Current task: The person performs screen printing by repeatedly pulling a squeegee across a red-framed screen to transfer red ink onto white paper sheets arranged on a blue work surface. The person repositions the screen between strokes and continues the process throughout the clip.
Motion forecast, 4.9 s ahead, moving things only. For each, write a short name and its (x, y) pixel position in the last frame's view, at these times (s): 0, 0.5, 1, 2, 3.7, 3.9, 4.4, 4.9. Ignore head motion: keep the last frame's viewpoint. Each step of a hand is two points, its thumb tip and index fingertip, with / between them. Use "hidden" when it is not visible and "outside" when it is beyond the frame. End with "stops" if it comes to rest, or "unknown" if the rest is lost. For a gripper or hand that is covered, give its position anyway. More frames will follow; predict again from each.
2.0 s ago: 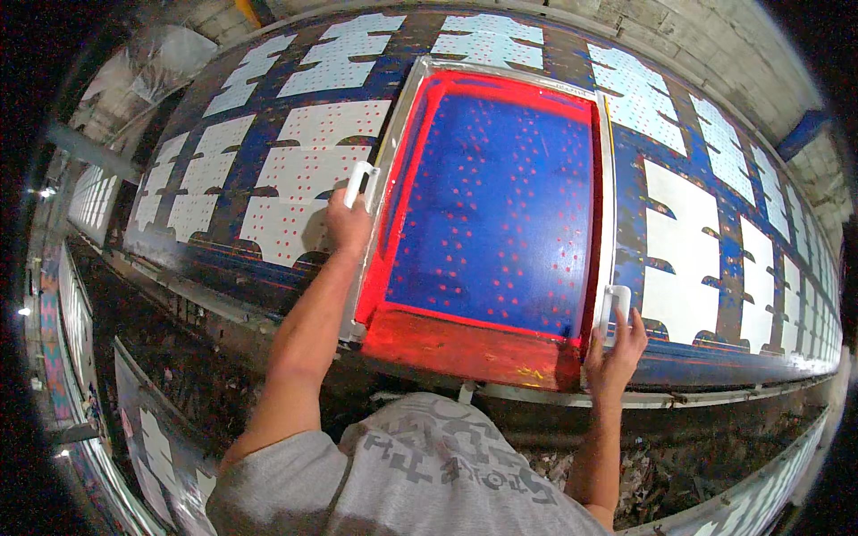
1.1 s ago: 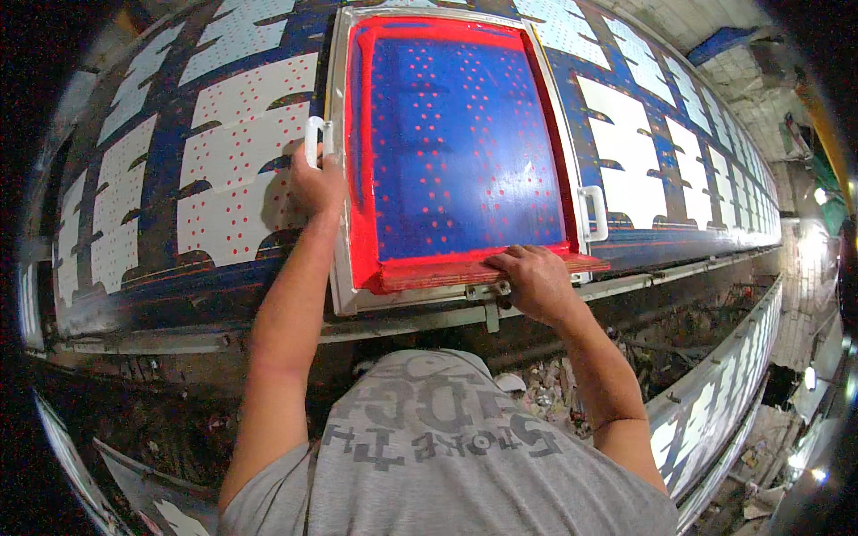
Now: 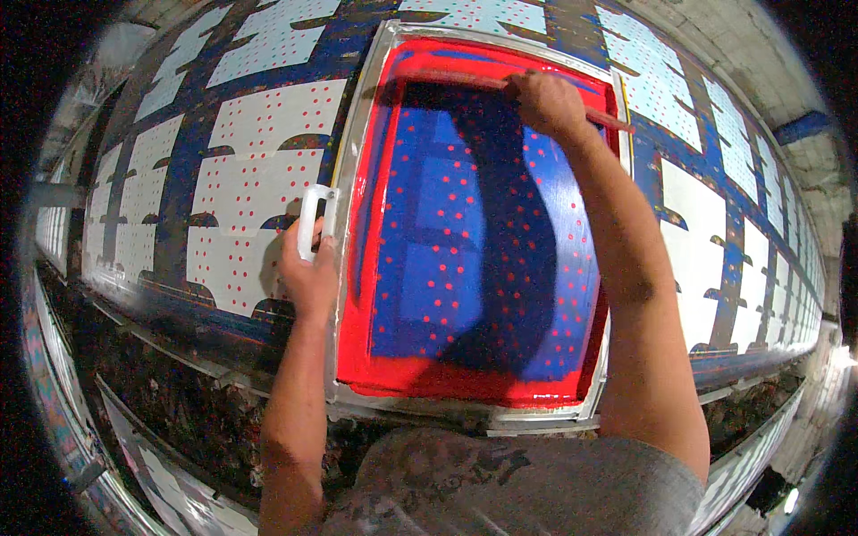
metal-framed blue printing screen: (480, 225) (481, 226) (490, 235) (486, 216) (643, 265) (672, 274) (687, 280) (662, 267)
red ink-stained wooden squeegee: (509, 94) (515, 72) (507, 205) (470, 397) (600, 393) (634, 392) (652, 390) (657, 391)
left hand: (326, 241)/(312, 219) (324, 241)/(308, 217) (330, 226)/(316, 207) (321, 198)/(306, 181) (447, 208)/(436, 201) (530, 239)/(520, 230) (584, 252)/(575, 244) (574, 255)/(563, 249)
right hand: (522, 97)/(509, 87) (526, 79)/(519, 68) (520, 210)/(509, 198) (446, 422)/(460, 387) (697, 351)/(704, 336) (711, 351)/(715, 338) (722, 351)/(724, 337) (681, 403)/(687, 388)

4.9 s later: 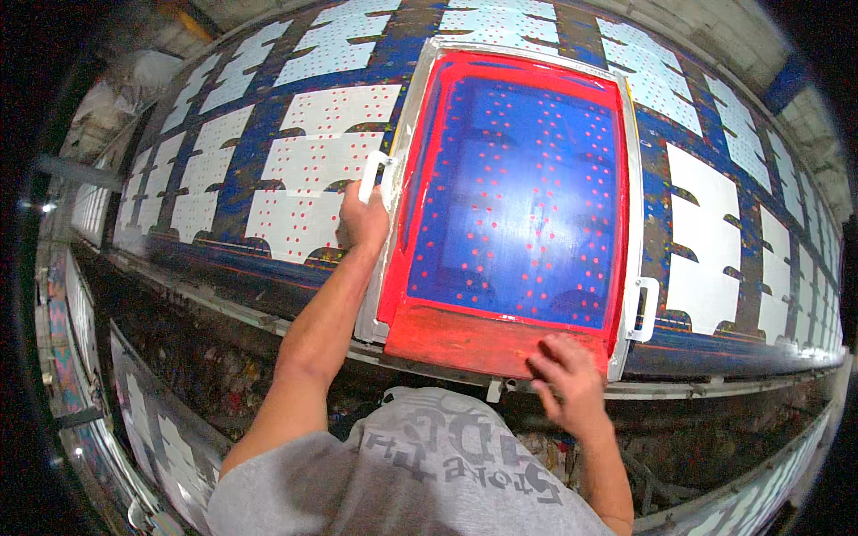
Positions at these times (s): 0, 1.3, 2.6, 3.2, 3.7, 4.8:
metal-framed blue printing screen: (520, 204) (519, 201) (513, 194) (515, 208) (512, 228) (543, 220)
red ink-stained wooden squeegee: (493, 344) (520, 294) (536, 84) (533, 202) (514, 323) (503, 339)
left hand: (375, 190)/(368, 186) (385, 194)/(379, 182) (375, 205)/(367, 188) (383, 192)/(376, 181) (386, 190)/(368, 168) (371, 193)/(351, 166)
right hand: (550, 375)/(549, 349) (534, 303)/(521, 275) (548, 81)/(541, 71) (547, 208)/(536, 194) (517, 328)/(513, 314) (632, 315)/(655, 291)

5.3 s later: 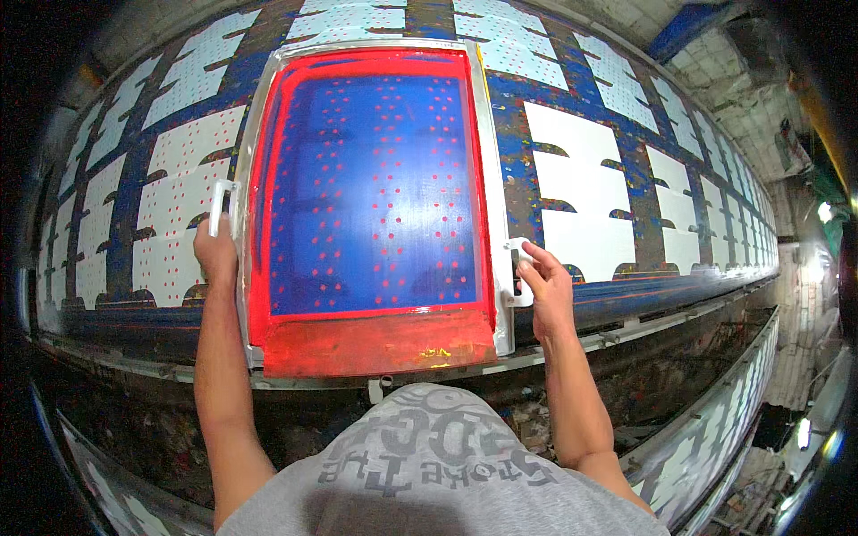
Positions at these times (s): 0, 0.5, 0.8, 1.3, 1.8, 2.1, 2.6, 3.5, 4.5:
metal-framed blue printing screen: (375, 198) (449, 187) (535, 191) (591, 204) (554, 202) (561, 203) (563, 200) (567, 207) (555, 195)
red ink-stained wooden squeegee: (378, 343) (441, 328) (537, 316) (591, 316) (591, 315) (582, 316) (595, 304) (593, 310) (556, 92)
left hand: (222, 215)/(218, 219) (243, 184)/(244, 199) (354, 177)/(350, 186) (448, 187)/(446, 200) (453, 200)/(441, 209) (469, 198)/(445, 194) (468, 172)/(450, 158) (467, 171)/(450, 159) (461, 187)/(446, 178)
right hand: (519, 264)/(523, 243) (577, 248)/(577, 230) (627, 247)/(623, 237) (656, 261)/(652, 251) (639, 290)/(646, 269) (607, 340)/(605, 320) (613, 309)/(598, 290) (606, 322)/(597, 296) (570, 93)/(555, 82)

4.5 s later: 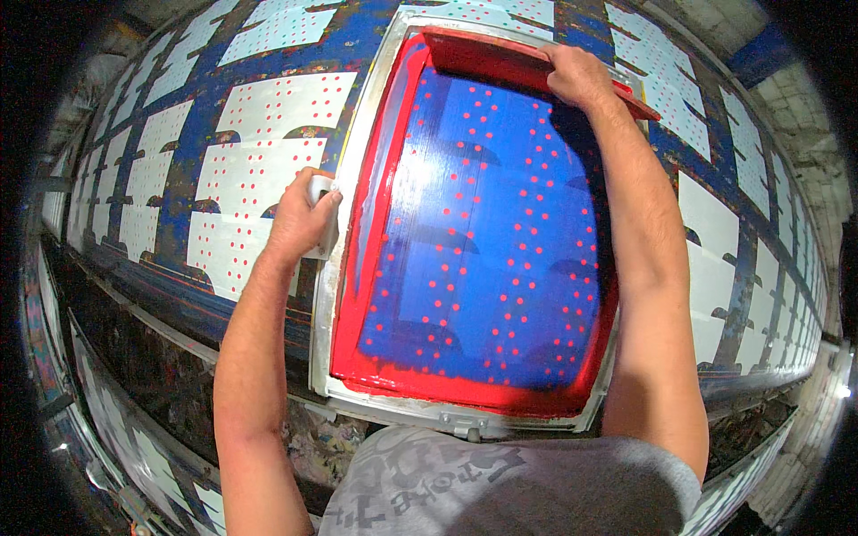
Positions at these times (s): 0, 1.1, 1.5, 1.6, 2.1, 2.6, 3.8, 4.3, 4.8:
metal-framed blue printing screen: (489, 217) (500, 232) (503, 229) (502, 227) (484, 211) (513, 245) (695, 299) (688, 302) (677, 293)
red ink-stained wooden squeegee: (536, 70) (487, 333) (470, 399) (469, 406) (477, 416) (480, 409) (666, 414) (663, 411) (642, 389)
left hand: (336, 195)/(327, 182) (348, 172)/(329, 156) (332, 195)/(319, 184) (328, 194)/(315, 184) (304, 192)/(289, 187) (304, 196)/(294, 200) (584, 251)/(550, 242) (596, 254)/(569, 251) (600, 264)/(581, 262)
right hand: (554, 71)/(536, 54) (512, 337)/(492, 314) (468, 406)/(467, 381) (451, 415)/(462, 387) (551, 408)/(572, 391) (610, 372)/(619, 348) (721, 370)/(724, 356) (722, 368)/(726, 353) (665, 414)/(671, 400)

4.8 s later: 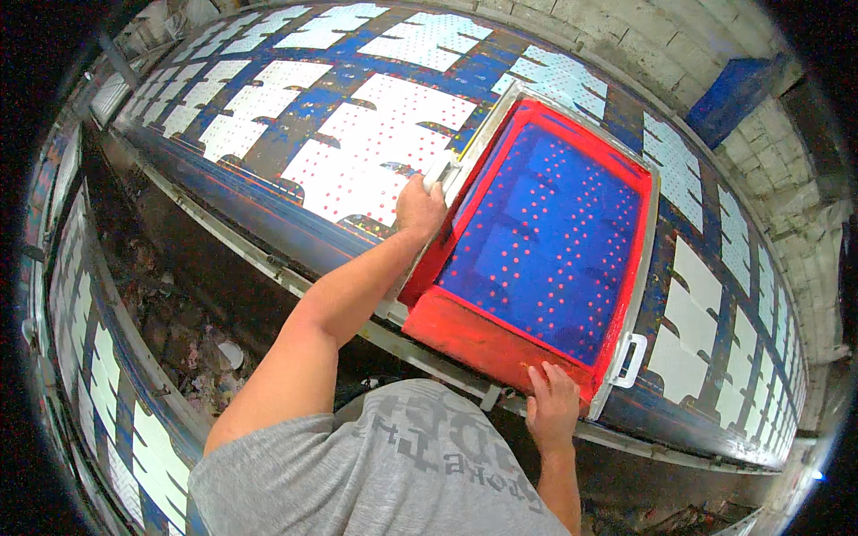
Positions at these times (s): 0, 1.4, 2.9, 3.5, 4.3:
metal-framed blue printing screen: (539, 244) (550, 243) (543, 246) (549, 252) (555, 253)
red ink-stained wooden squeegee: (493, 348) (572, 216) (537, 289) (506, 365) (523, 365)
left hand: (437, 185)/(425, 186) (433, 195)/(420, 177) (437, 188)/(425, 171) (437, 182)/(425, 164) (411, 169)/(399, 166)
right hand: (530, 397)/(533, 370) (577, 230)/(570, 213) (555, 299)/(543, 285) (484, 380)/(508, 349) (612, 368)/(624, 353)

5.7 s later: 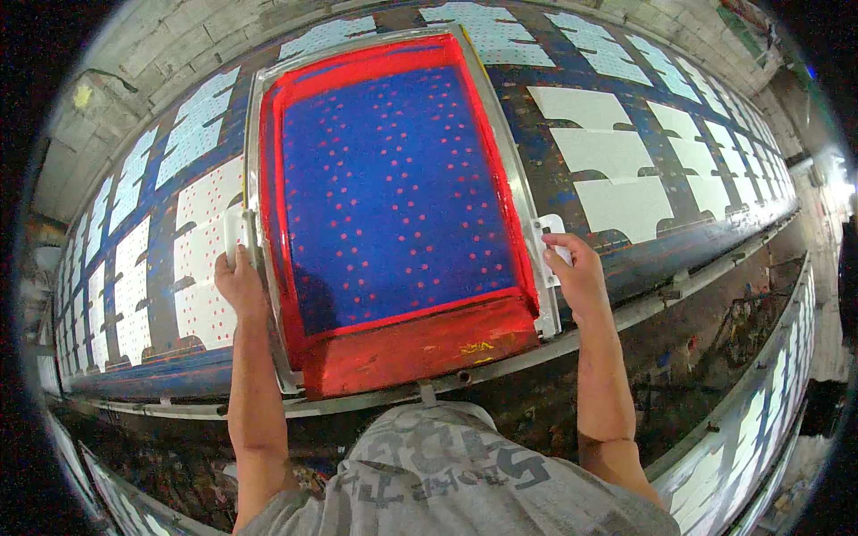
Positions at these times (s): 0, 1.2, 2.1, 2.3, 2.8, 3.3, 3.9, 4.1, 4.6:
metal-framed blue printing screen: (395, 204) (398, 200) (393, 193) (403, 193) (397, 197) (402, 201) (403, 206) (407, 207) (413, 199)
red ink-stained wooden squeegee: (421, 347) (433, 324) (429, 278) (407, 195) (379, 81) (375, 89) (423, 247) (438, 308) (447, 335)
left hand: (236, 246)/(238, 251) (285, 240)/(274, 242) (285, 240)/(272, 237) (280, 246)/(270, 242) (279, 259)/(262, 250) (274, 261)/(262, 251) (276, 237)/(267, 236) (277, 234)/(267, 232) (267, 236)/(259, 234)
right hand: (543, 254)/(542, 241) (502, 336)/(476, 322) (457, 282)/(428, 265) (431, 198)/(406, 186) (393, 76)/(379, 75) (394, 85)/(381, 81) (440, 241)/(422, 237) (456, 305)/(438, 296) (434, 376)/(432, 332)

